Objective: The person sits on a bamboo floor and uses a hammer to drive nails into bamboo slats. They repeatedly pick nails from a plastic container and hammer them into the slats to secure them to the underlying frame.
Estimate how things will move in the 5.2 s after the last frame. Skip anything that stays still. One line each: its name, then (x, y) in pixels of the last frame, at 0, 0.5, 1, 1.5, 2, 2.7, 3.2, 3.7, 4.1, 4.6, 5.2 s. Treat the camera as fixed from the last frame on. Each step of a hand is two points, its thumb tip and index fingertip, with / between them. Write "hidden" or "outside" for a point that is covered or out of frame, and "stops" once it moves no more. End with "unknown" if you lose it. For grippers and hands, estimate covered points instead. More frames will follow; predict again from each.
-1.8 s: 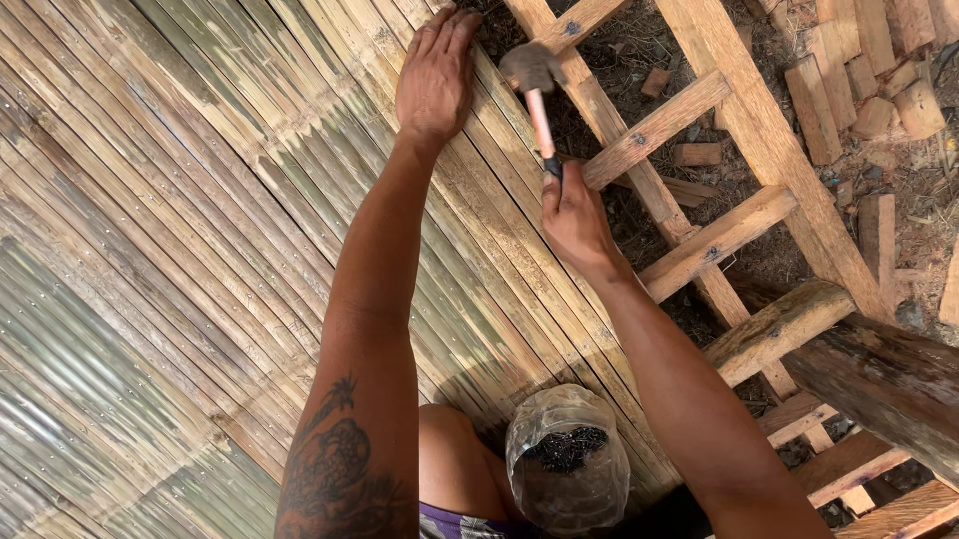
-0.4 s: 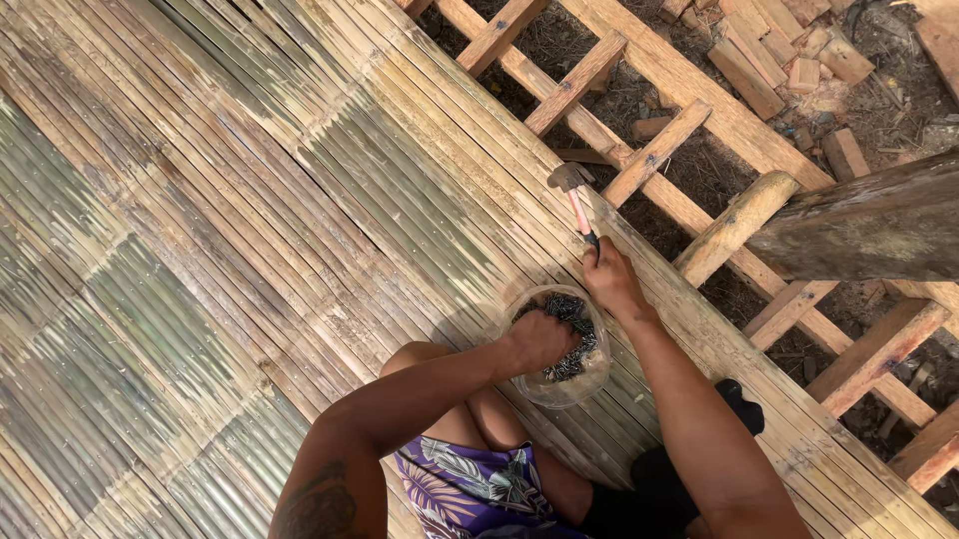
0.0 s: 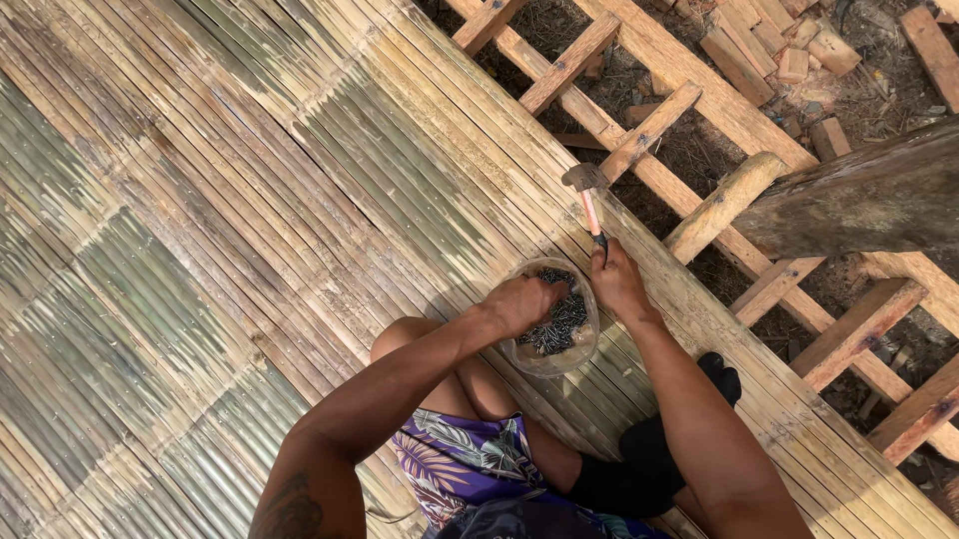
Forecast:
claw hammer with pink and black handle: (592, 213) (594, 168) (581, 84) (591, 69) (625, 56) (508, 39) (333, 20) outside outside outside outside
clear plastic container of nails: (548, 317) (548, 317) (548, 317) (548, 317) (548, 317) (525, 287) (380, 108) (231, 11) (209, 4) outside outside
small metal nail: hidden (528, 97) (544, 66) (542, 68) (540, 70) hidden hidden hidden hidden hidden hidden
left hand: (550, 317)/(561, 300) (540, 92)/(541, 81) (547, 69)/(548, 67) (520, 85)/(535, 43) (511, 104)/(523, 69) (518, 246)/(554, 241) (352, 143)/(340, 130) (217, 47)/(205, 55) (187, 17)/(174, 10) outside outside
right hand: (600, 250)/(604, 252) (600, 200)/(602, 206) (581, 120)/(583, 129) (594, 106)/(593, 114) (611, 104)/(608, 110) (530, 73)/(539, 82) (373, 32)/(394, 38) outside outside outside outside

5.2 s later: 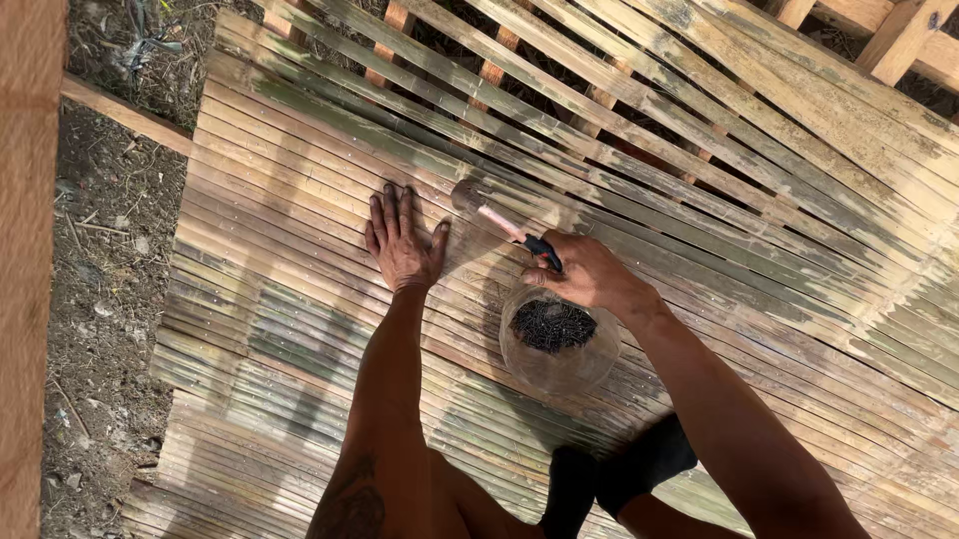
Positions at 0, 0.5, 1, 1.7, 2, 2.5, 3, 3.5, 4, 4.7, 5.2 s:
claw hammer with pink and black handle: (505, 225) (520, 203) (656, 290) (722, 340) (758, 343) (802, 366) (826, 352) (873, 349) (885, 343) (910, 395) (808, 321)
clear plastic container of nails: (559, 337) (559, 337) (584, 402) (598, 353) stops
small metal nail: hidden hidden hidden hidden hidden (705, 429) (821, 282) (834, 271) hidden hidden hidden
left hand: (443, 198)/(401, 161) (457, 220)/(415, 185) (602, 400)/(601, 388) (608, 356)/(598, 353) (611, 353)/(629, 337) (675, 437)/(688, 419) (817, 288)/(828, 278) (830, 275)/(832, 266) (769, 264)/(802, 258) (762, 263)/(799, 255) (692, 367)/(687, 363)
right hand: (520, 270)/(534, 244) (543, 262)/(550, 253) (646, 346)/(669, 337) (703, 382)/(705, 374) (730, 378)/(725, 373) (766, 395)/(764, 388) (787, 381)/(787, 379) (834, 375)/(848, 376) (861, 370)/(862, 376) (862, 386)/(871, 382) (776, 351)/(771, 355)

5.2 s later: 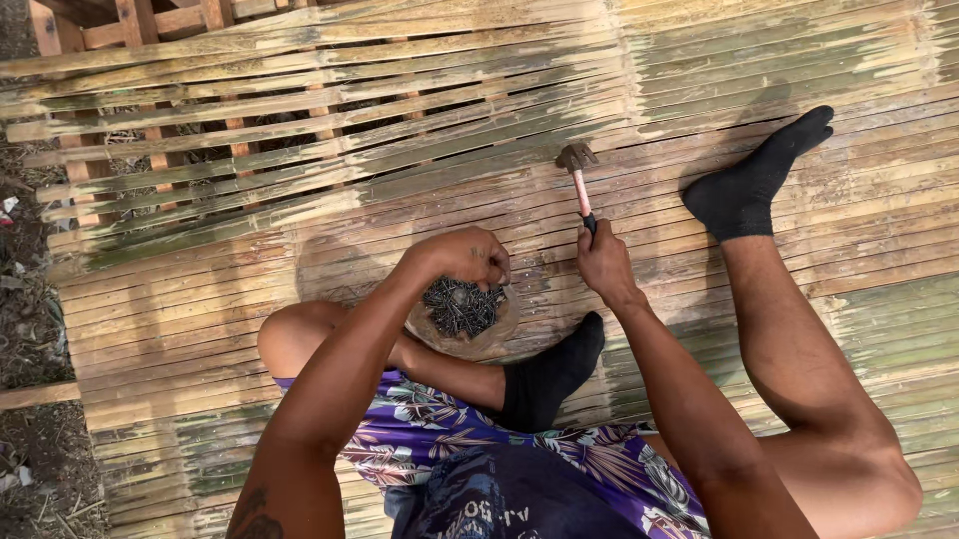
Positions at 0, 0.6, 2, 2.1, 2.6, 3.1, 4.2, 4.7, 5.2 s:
claw hammer with pink and black handle: (581, 192) (531, 219) (547, 192) (529, 189) (530, 185) (454, 202) (333, 187) (339, 187) (373, 195)
green split bamboo slat panel: (382, 112) (382, 112) (382, 112) (382, 112) (392, 131) (389, 140) (346, 137) (356, 145) (373, 131)
left hand: (501, 279)/(505, 280) (469, 292)/(479, 281) (498, 180)/(497, 171) (497, 181)/(498, 172) (431, 193)/(433, 181) (358, 221)/(355, 215) (295, 226)/(297, 186) (303, 237)/(327, 195) (297, 224)/(306, 208)
right hand: (581, 229)/(593, 236) (540, 255)/(554, 259) (546, 224)/(555, 221) (546, 223)/(557, 229) (533, 226)/(542, 229) (472, 234)/(484, 236) (362, 224)/(368, 211) (364, 226)/(369, 215) (404, 230)/(400, 217)

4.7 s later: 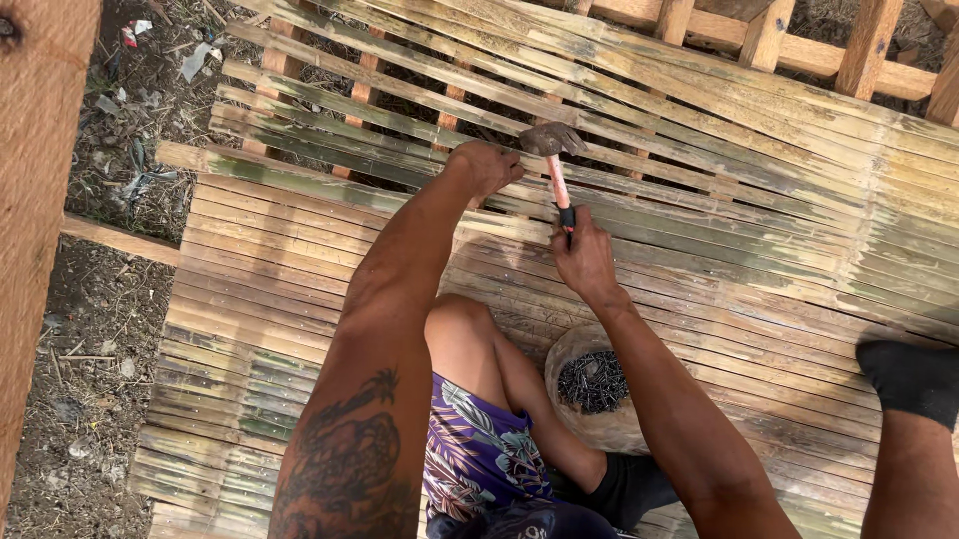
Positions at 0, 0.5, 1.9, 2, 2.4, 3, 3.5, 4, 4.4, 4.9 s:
claw hammer with pink and black handle: (557, 180) (602, 213) (801, 309) (798, 331) (786, 323) (746, 297) (718, 319) (712, 306) (717, 263) (700, 263)
green split bamboo slat panel: (577, 135) (622, 140) (645, 142) stops
left hand: (476, 200)/(518, 170) (494, 194)/(509, 182) (638, 238)/(645, 175) (637, 237)/(644, 174) (635, 238)/(641, 173) (642, 234)/(649, 173) (626, 378)/(625, 373) (658, 373)/(665, 364) (645, 232)/(648, 222) (638, 235)/(643, 226)
right hand: (561, 230)/(570, 222) (613, 262)/(616, 248) (786, 345)/(788, 332) (775, 334)/(779, 325) (765, 325)/(766, 324) (739, 323)/(743, 329) (718, 348)/(719, 352) (711, 331)/(713, 337) (719, 313)/(721, 305) (709, 308)/(715, 305)

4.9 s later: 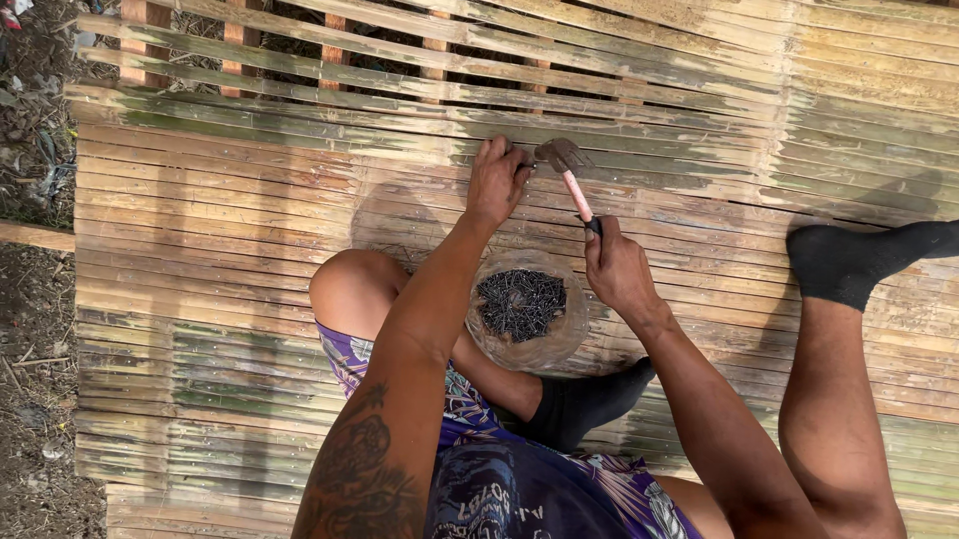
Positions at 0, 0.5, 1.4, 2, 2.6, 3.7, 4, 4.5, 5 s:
claw hammer with pink and black handle: (575, 192) (608, 198) (498, 180) (541, 181) (601, 215) (588, 223) (598, 229) (597, 221) (519, 155)
left hand: (524, 173)/(525, 164) (488, 164)/(467, 109) (443, 168)/(432, 107) (444, 167)/(433, 105) (444, 164)/(433, 101) (510, 189)/(508, 185) (554, 317)/(550, 313) (538, 311)/(562, 301) (417, 129)/(416, 120)
right hand: (590, 236)/(598, 232) (602, 231)/(605, 225) (538, 208)/(549, 193) (572, 216)/(574, 206) (594, 237)/(599, 235) (598, 250)/(604, 251) (604, 258)/(609, 263) (610, 253)/(614, 259) (541, 190)/(552, 191)

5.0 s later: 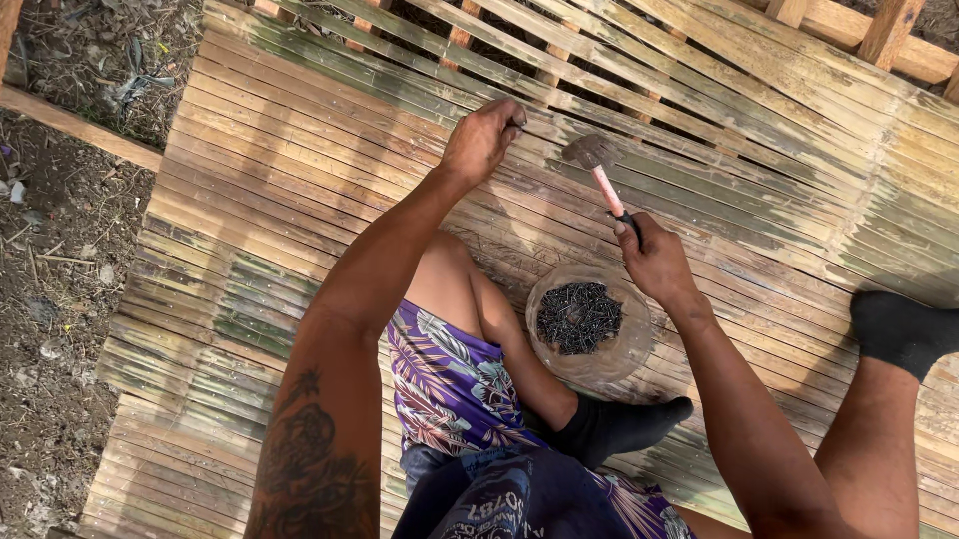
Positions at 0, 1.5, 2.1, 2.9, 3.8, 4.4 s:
claw hammer with pink and black handle: (607, 187) (601, 175) (558, 149) (568, 177) (573, 220) (539, 169)
left hand: (516, 134)/(519, 125) (490, 135)/(488, 89) (496, 127)/(487, 67) (498, 122)/(494, 68) (571, 326)/(566, 322) (452, 178)/(467, 153)
right hand: (619, 226)/(625, 229) (604, 202)/(608, 194) (586, 190)/(593, 195) (587, 212)/(601, 216) (588, 263)/(599, 265) (548, 211)/(566, 222)

